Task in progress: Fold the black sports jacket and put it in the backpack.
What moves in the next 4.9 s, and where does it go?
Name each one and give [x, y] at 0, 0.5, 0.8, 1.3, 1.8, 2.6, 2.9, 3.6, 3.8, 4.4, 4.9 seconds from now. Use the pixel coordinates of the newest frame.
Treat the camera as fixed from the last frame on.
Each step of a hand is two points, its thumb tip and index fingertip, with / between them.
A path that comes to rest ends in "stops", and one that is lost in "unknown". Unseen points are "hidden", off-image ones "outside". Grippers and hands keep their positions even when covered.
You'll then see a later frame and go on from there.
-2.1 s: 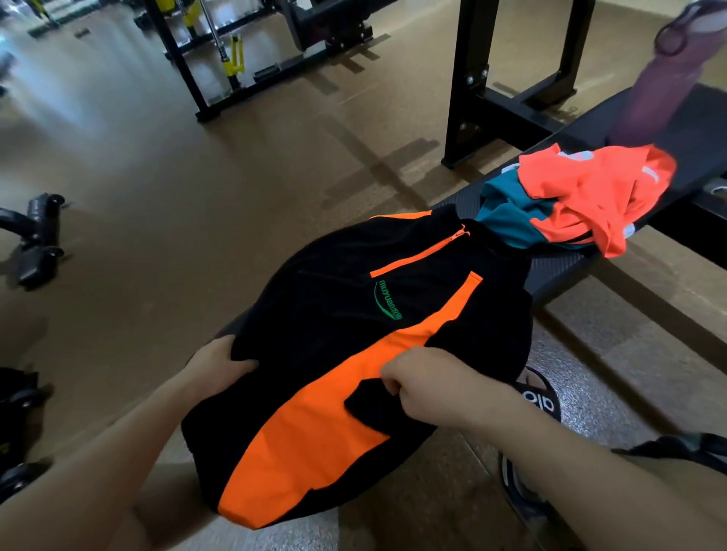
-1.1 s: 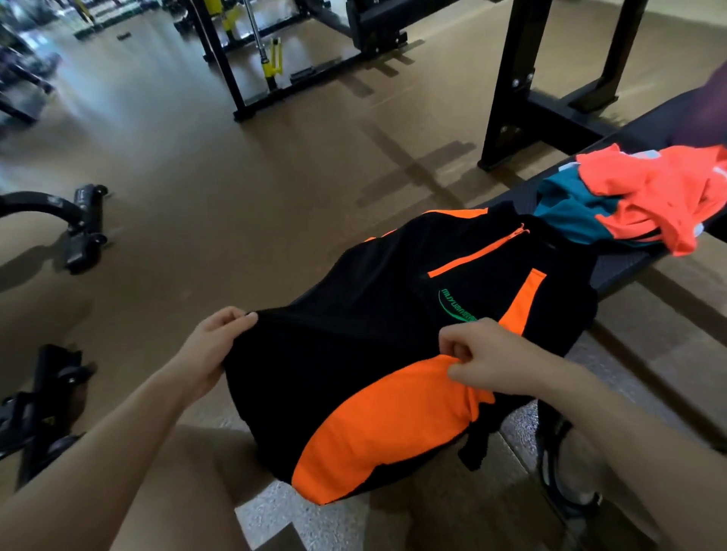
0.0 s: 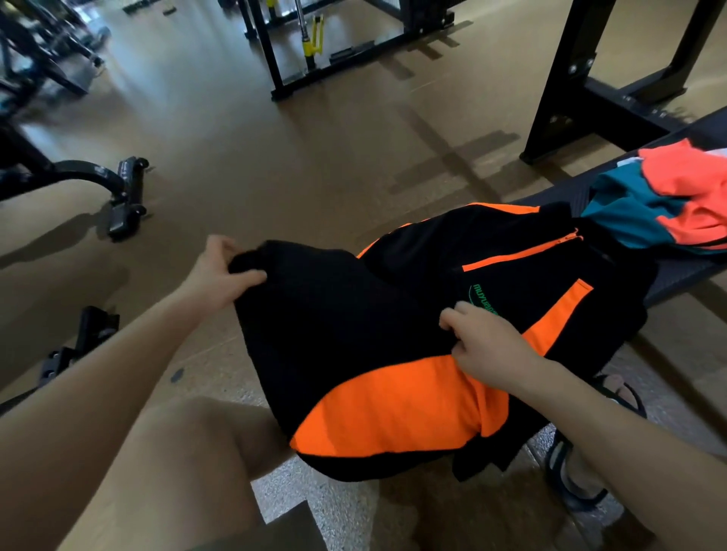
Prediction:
black and orange sports jacket: [426, 335] [437, 329] [441, 339] [437, 332] [442, 334] [434, 325] [425, 333] [448, 318] [454, 308] [450, 301] [457, 275]
left hand: [267, 269]/[242, 252] [277, 336]/[265, 333] [321, 296]/[305, 277] [287, 323]/[266, 326] [338, 306]/[333, 306] [305, 253]/[301, 273] [278, 278]/[275, 293] [462, 219]/[483, 204] [464, 203]/[467, 201] [476, 199]/[487, 197] [497, 128]/[498, 129]
right hand: [458, 340]/[441, 328] [437, 361]/[430, 358] [458, 398]/[450, 384] [441, 328]/[444, 298] [433, 310]/[432, 274] [443, 307]/[445, 270] [459, 313]/[456, 276] [516, 290]/[524, 248] [520, 282]/[529, 242] [534, 283]/[535, 236] [549, 282]/[559, 245]

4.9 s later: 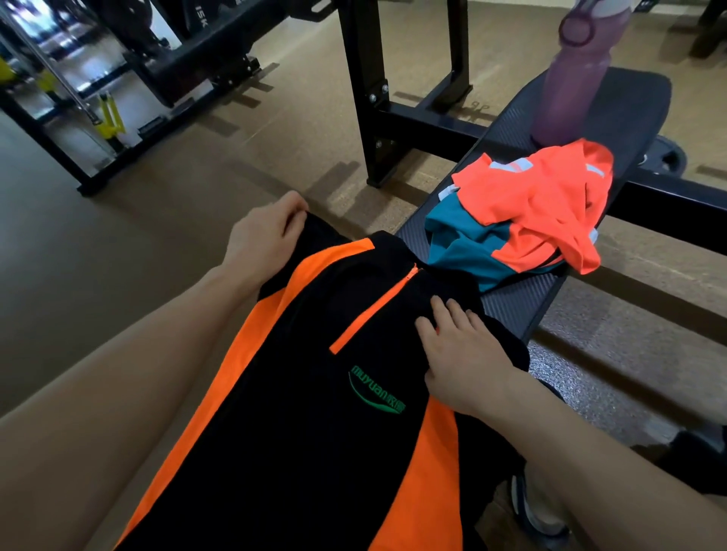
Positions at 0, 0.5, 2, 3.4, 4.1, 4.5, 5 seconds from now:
black and orange sports jacket: [324, 403] [338, 407] [336, 423] stops
left hand: [300, 210]/[302, 209] [279, 251]/[274, 260] [260, 323]/[274, 338] [287, 292]/[278, 298] [347, 295]/[352, 272] [324, 276]/[332, 273] [269, 247]/[271, 253]
right hand: [425, 365]/[419, 314] [442, 361]/[444, 311] [482, 308]/[481, 267] [396, 380]/[381, 325] [400, 378]/[383, 327] [418, 384]/[388, 326] [427, 382]/[401, 318]

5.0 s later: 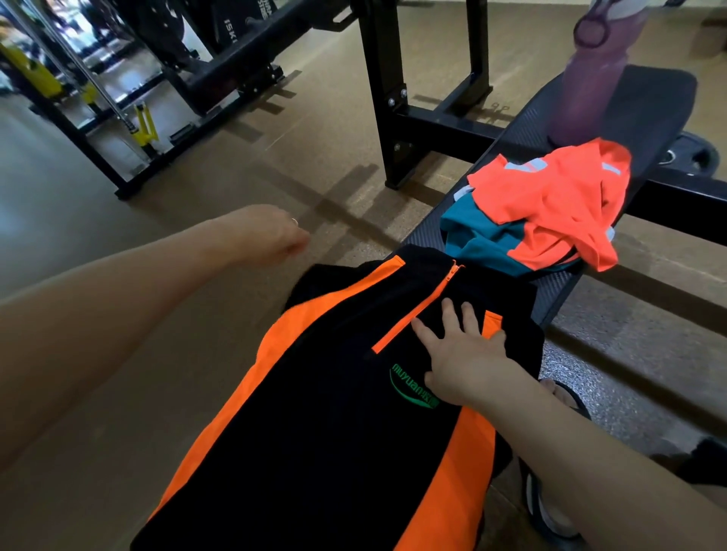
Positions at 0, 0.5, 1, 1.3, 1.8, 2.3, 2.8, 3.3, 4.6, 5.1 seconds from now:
black and orange sports jacket: [352, 409] [351, 404] [347, 407] [349, 404] [345, 422] [350, 428] [337, 423] [343, 434] [347, 448] [349, 450]
left hand: [291, 245]/[292, 251] [360, 293]/[367, 274] [329, 273]/[336, 263] [306, 254]/[305, 249] [338, 335]/[354, 323] [308, 379]/[307, 365] [220, 307]/[208, 308] [366, 440]/[365, 411] [259, 379]/[254, 393] [214, 442]/[211, 453]
right hand: [439, 375]/[415, 313] [443, 377]/[415, 317] [444, 378]/[414, 317] [441, 367]/[418, 301] [403, 271]/[409, 237] [405, 246]/[409, 241] [427, 253]/[424, 242] [399, 300]/[389, 244] [385, 345]/[384, 319] [393, 357]/[389, 308]

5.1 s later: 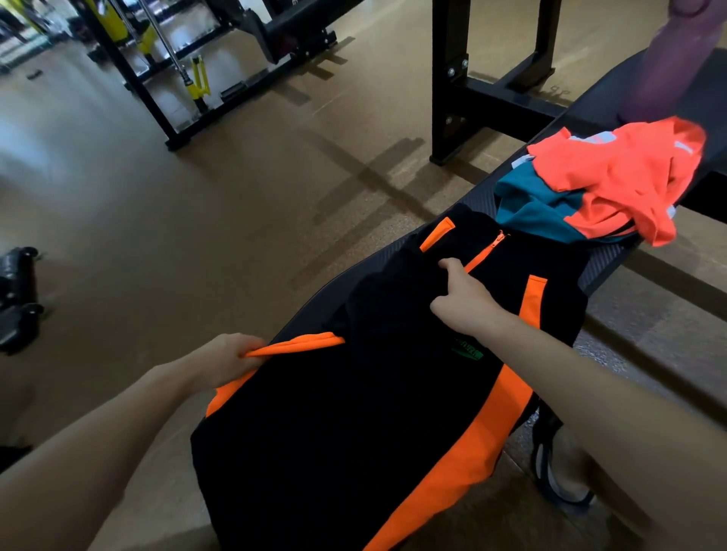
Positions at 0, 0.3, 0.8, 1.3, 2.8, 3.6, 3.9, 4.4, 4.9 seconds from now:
black and orange sports jacket: [386, 381] [386, 381] [376, 403] [372, 406] [393, 394] [395, 420] [392, 431] [388, 425] [383, 419]
left hand: [264, 359]/[261, 368] [256, 376]/[246, 382] [208, 379]/[198, 402] [185, 432]/[185, 446] [454, 385]/[448, 328] [649, 530]/[581, 439] [609, 455]/[534, 410] [516, 399]/[517, 376] [479, 377]/[500, 373]
right hand: [439, 302]/[438, 259] [425, 301]/[435, 253] [415, 324]/[440, 272] [421, 327]/[438, 269] [569, 378]/[573, 315] [567, 411]/[578, 412] [529, 370]/[542, 370] [504, 364]/[529, 383] [516, 435]/[525, 401]

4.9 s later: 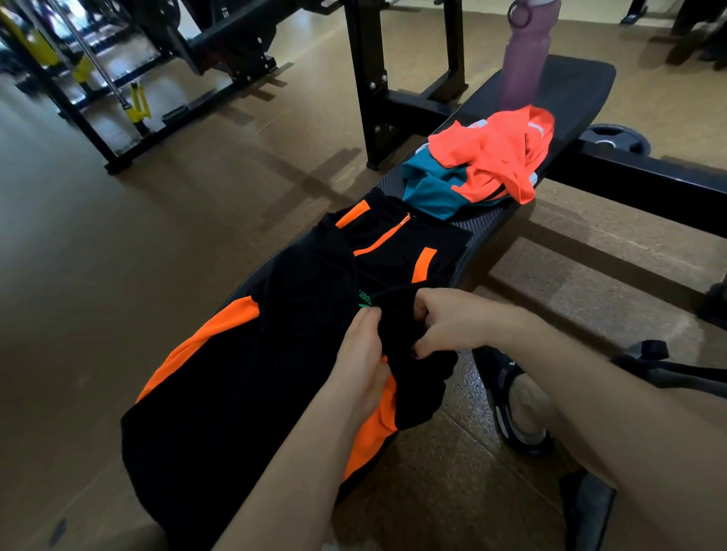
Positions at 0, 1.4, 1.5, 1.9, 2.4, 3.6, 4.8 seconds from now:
black and orange sports jacket: [301, 358] [315, 353] [316, 357] [304, 362] [301, 367] [252, 399] [318, 347]
left hand: [381, 313]/[401, 310] [309, 319]/[305, 298] [303, 322]/[298, 294] [224, 372]/[209, 344] [147, 466]/[179, 483] [56, 494]/[14, 492] [251, 235]/[250, 234]
right hand: [412, 354]/[419, 327] [413, 280]/[409, 270] [416, 271]/[413, 256] [338, 346]/[328, 335] [194, 498]/[189, 458] outside [424, 324]/[412, 323]

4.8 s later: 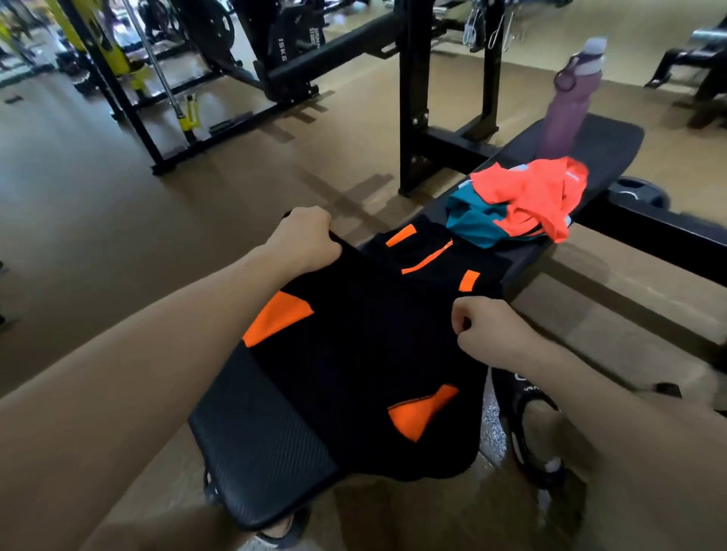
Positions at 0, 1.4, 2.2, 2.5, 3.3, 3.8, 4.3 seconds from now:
black and orange sports jacket: [375, 347] [397, 336] [393, 335] [399, 333] [392, 326] [397, 312] [402, 312]
left hand: [326, 244]/[322, 243] [379, 276]/[397, 269] [376, 247]/[383, 239] [392, 270]/[406, 260] [388, 241]/[377, 245] [401, 213]/[393, 208] [402, 208]/[399, 203]
right hand: [471, 336]/[461, 334] [434, 325]/[437, 325] [459, 300]/[459, 294] [434, 299]/[451, 291] [439, 302]/[460, 305] [471, 256]/[484, 268] [487, 260]/[489, 263]

